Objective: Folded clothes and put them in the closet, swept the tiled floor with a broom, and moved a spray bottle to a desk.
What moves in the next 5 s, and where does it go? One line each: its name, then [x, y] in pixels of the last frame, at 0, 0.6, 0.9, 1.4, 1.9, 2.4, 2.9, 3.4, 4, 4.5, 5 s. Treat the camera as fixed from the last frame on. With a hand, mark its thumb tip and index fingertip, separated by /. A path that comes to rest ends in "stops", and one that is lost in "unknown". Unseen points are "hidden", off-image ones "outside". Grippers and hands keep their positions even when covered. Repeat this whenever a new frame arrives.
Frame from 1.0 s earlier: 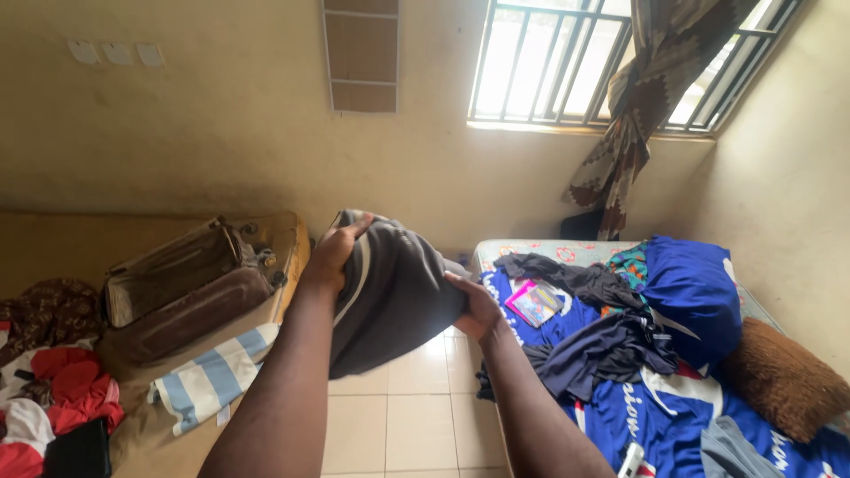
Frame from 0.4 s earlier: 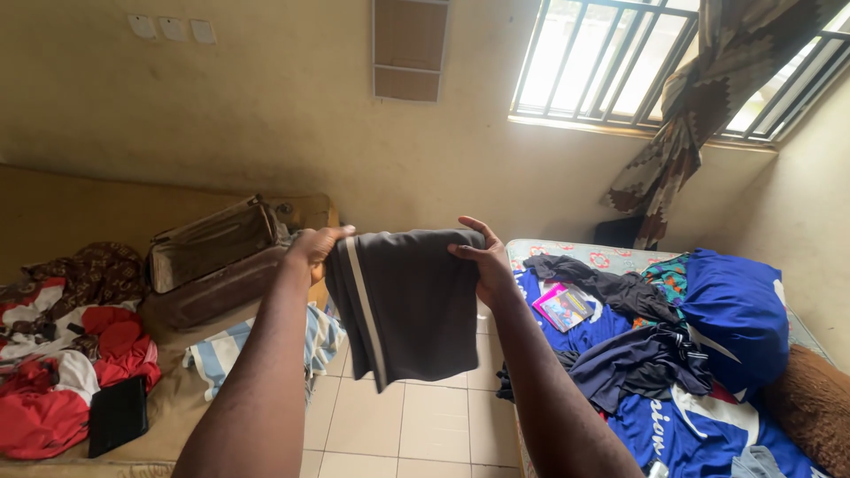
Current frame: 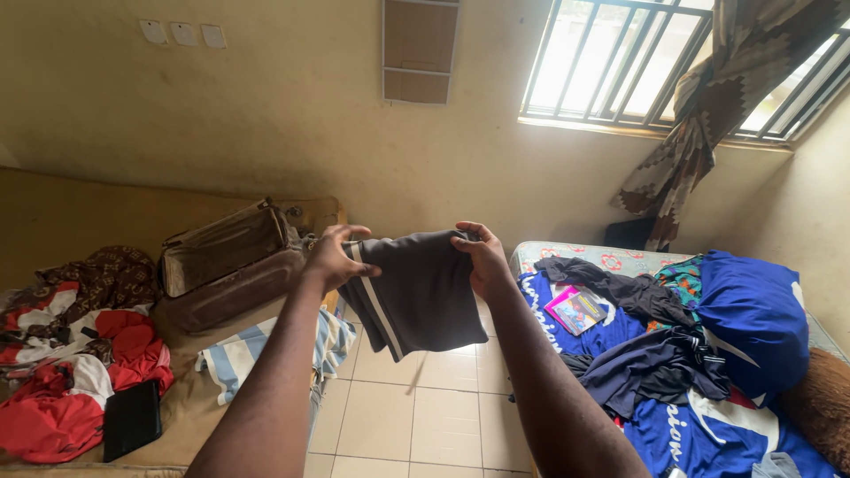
dark gray shorts with a white stripe: [418, 289] [383, 274] [350, 255] [278, 275] outside hidden hidden hidden hidden hidden hidden
left hand: [381, 275]/[367, 232] [344, 241]/[335, 219] [317, 209]/[309, 198] [211, 237]/[206, 222] outside unknown
right hand: [453, 240]/[458, 223] [416, 257]/[426, 224] [388, 214]/[399, 200] [319, 249]/[304, 233] outside unknown

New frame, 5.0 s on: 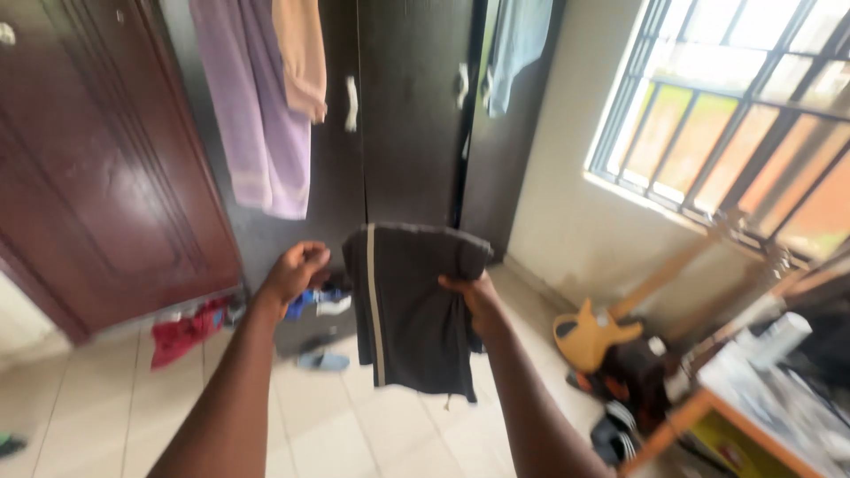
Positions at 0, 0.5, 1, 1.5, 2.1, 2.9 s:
dark gray shorts with a white stripe: [414, 308] [464, 250] [526, 203] [544, 177] [535, 152] [536, 126]
left hand: [328, 255]/[326, 251] [375, 225]/[376, 229] [449, 169]/[450, 174] [470, 155]/[469, 159] [461, 109]/[463, 114] [453, 91]/[440, 90]
right hand: [438, 281]/[445, 260] [483, 231]/[486, 223] [545, 188]/[551, 184] [558, 163]/[563, 159] [546, 138]/[548, 135] [545, 115]/[546, 112]

